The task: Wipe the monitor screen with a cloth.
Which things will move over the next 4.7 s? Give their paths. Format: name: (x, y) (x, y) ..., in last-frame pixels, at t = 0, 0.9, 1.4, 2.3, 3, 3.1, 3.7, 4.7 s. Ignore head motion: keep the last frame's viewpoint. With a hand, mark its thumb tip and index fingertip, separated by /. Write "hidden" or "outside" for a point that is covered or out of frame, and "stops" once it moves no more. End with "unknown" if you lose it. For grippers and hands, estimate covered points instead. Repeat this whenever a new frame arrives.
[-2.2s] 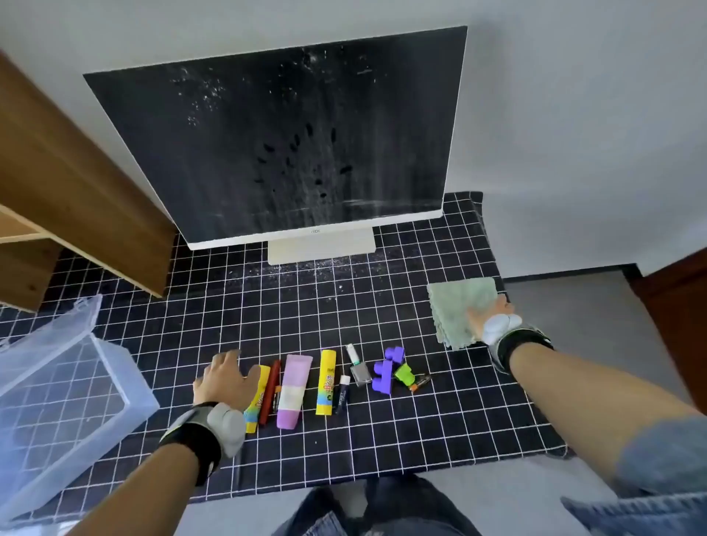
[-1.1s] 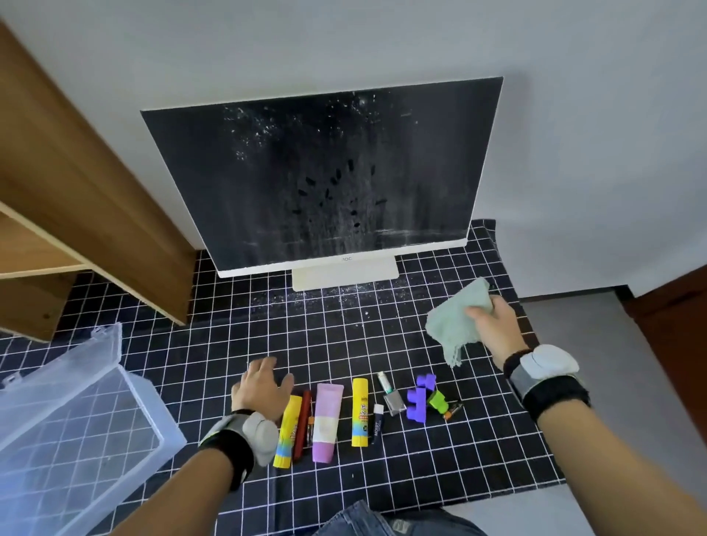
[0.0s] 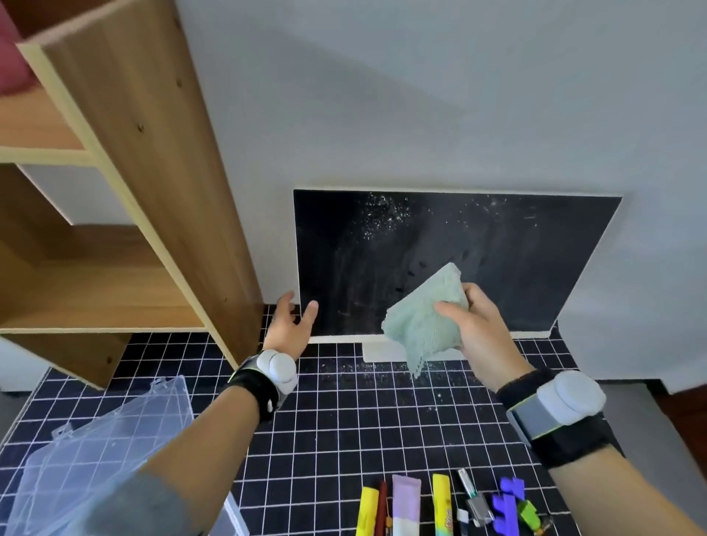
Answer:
light green cloth: (424, 317) (379, 201) (357, 200) (336, 236) (344, 197) (345, 220) (357, 225) (384, 248)
left hand: (315, 302)/(294, 292) (321, 271)/(320, 285) (321, 270)/(318, 285) (322, 274)/(320, 282) (322, 273)/(321, 282) (322, 275)/(321, 282) (322, 274)/(323, 277) (321, 274)/(323, 272)
right hand: (439, 303)/(439, 296) (385, 193)/(383, 171) (357, 234)/(348, 205) (345, 264)/(316, 241) (367, 234)/(338, 202) (363, 255)/(335, 224) (377, 259)/(349, 229) (404, 277)/(370, 252)

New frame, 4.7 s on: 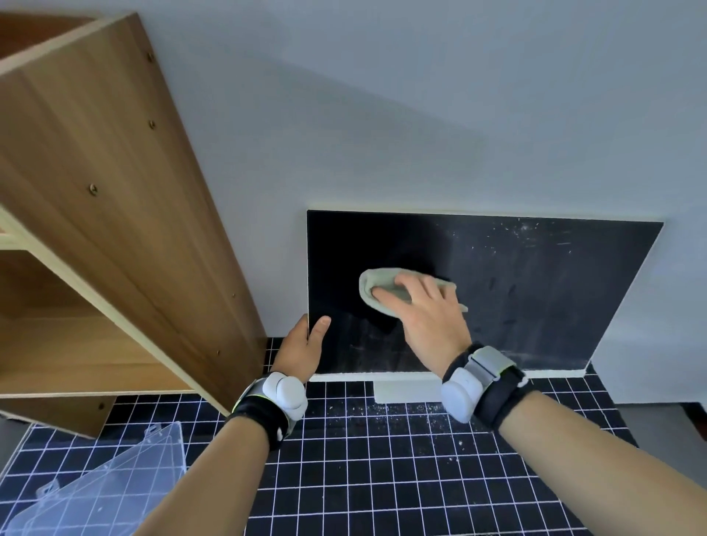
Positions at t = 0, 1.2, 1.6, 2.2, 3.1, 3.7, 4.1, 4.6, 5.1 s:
light green cloth: (395, 287) (430, 273) (451, 238) (439, 302) (455, 303) (499, 230) (487, 288) (502, 279) (530, 247)
right hand: (419, 321)/(380, 293) (453, 309)/(420, 274) (467, 273)/(440, 240) (461, 333)/(429, 302) (470, 338)/(443, 303) (519, 267)/(491, 230) (499, 326)/(478, 289) (523, 318)/(494, 283) (542, 280)/(521, 247)

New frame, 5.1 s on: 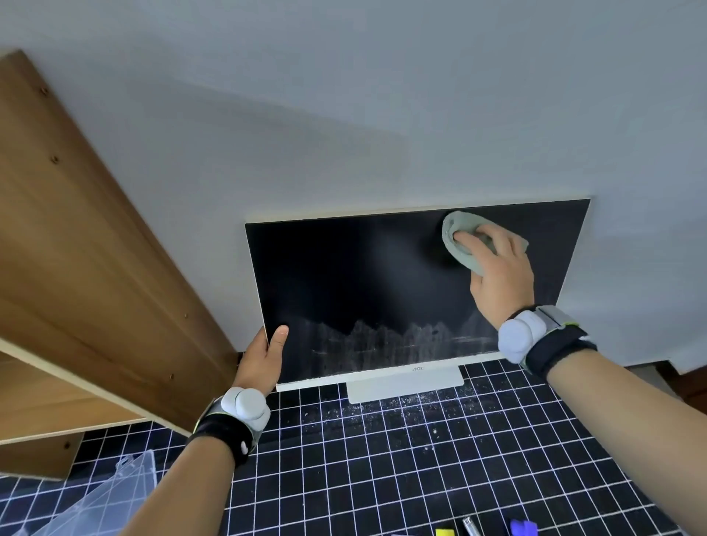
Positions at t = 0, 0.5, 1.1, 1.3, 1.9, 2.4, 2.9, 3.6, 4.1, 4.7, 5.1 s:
light green cloth: (470, 236) (461, 293) (496, 223) (492, 238) (483, 288) (513, 219) (511, 273) (544, 215) (537, 272) (558, 221) (544, 284)
right hand: (484, 266)/(461, 237) (482, 325)/(455, 295) (515, 254)/(489, 222) (507, 269)/(487, 240) (504, 322)/(477, 290) (544, 249)/(507, 217) (532, 302)/(509, 272) (570, 247)/(537, 218) (553, 310)/(529, 276) (579, 257)/(551, 222) (556, 322)/(536, 287)

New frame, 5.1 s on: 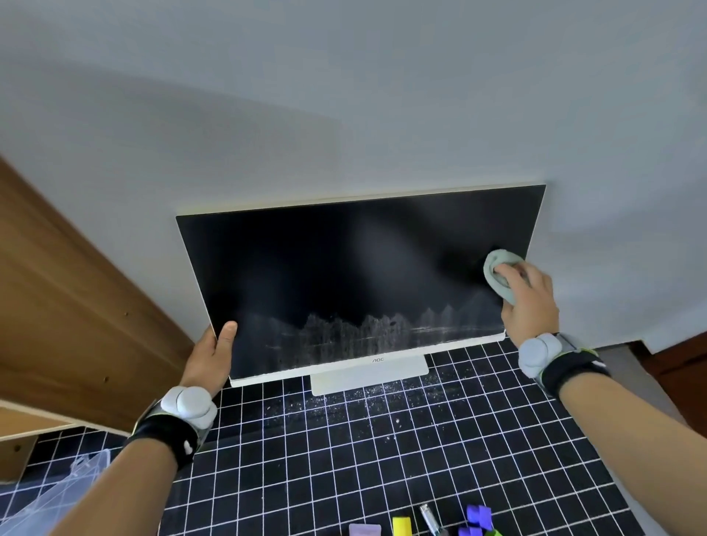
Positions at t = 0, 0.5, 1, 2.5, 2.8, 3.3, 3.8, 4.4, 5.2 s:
light green cloth: (503, 272) (488, 298) (374, 317) (247, 315) (251, 347) (243, 329) (243, 339) (260, 349) (267, 339)
left hand: (233, 324)/(228, 324) (231, 324)/(231, 324) (225, 326)/(226, 333) (186, 253)/(210, 280) (184, 250)/(209, 281) (190, 241)/(208, 272) (188, 239)/(197, 277) (187, 241)/(207, 273) (187, 239)/(207, 273)
right hand: (514, 311)/(494, 275) (499, 323)/(487, 286) (394, 332)/(377, 289) (260, 343)/(225, 316) (268, 381)/(228, 351) (258, 359)/(225, 329) (252, 363)/(225, 341) (282, 380)/(248, 346) (277, 373)/(245, 338)

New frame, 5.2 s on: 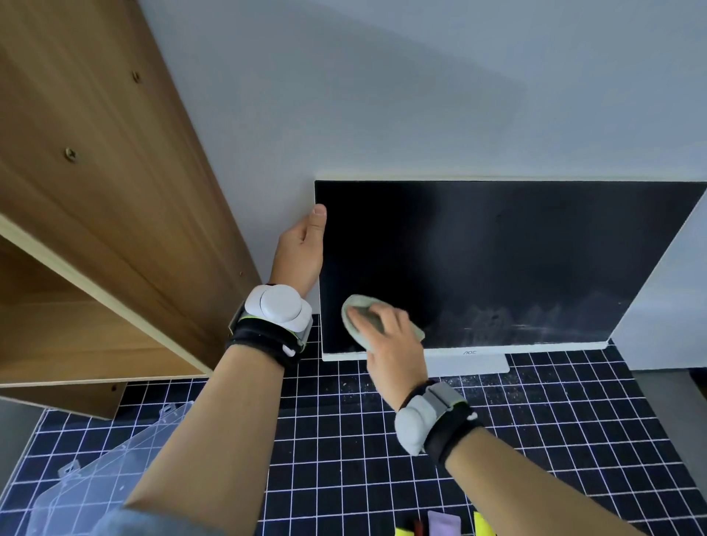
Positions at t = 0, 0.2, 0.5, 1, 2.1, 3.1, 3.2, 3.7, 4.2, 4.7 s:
light green cloth: (370, 316) (357, 339) (361, 345) (401, 348) (390, 353) (405, 340) (406, 340) (477, 342) (395, 335) (468, 337)
left hand: (320, 204)/(336, 241) (320, 202)/(337, 236) (317, 202)/(321, 226) (319, 204)/(333, 230) (318, 204)/(327, 243) (319, 202)/(331, 234) (319, 204)/(334, 234) (324, 199)/(329, 234) (324, 201)/(322, 217) (324, 202)/(329, 216)
right hand: (377, 352)/(350, 312) (358, 373)/(329, 341) (357, 378)/(331, 354) (407, 380)/(379, 355) (391, 379)/(371, 362) (404, 350)/(407, 324) (405, 350)/(409, 324) (478, 343)/(485, 326) (393, 344)/(396, 318) (468, 340)/(475, 323)

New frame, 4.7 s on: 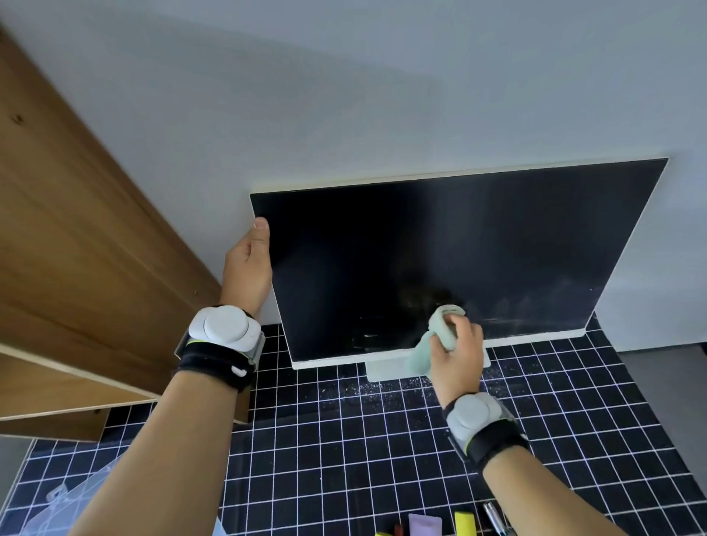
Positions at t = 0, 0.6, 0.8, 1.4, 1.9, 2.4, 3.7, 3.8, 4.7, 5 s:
light green cloth: (436, 336) (351, 344) (375, 343) (395, 345) (366, 351) (462, 342) (389, 351) (381, 352) (520, 336) (478, 337)
left hand: (261, 216)/(279, 227) (260, 215)/(277, 225) (259, 215)/(278, 227) (260, 214)/(275, 226) (260, 214)/(274, 227) (260, 215)/(284, 234) stops
right hand: (436, 339)/(442, 321) (352, 356)/(348, 330) (377, 352)/(377, 327) (395, 358)/(398, 337) (366, 359)/(365, 337) (465, 342)/(471, 326) (394, 362)/(387, 342) (387, 364)/(380, 343) (529, 341)/(533, 328) (484, 343)/(484, 325)

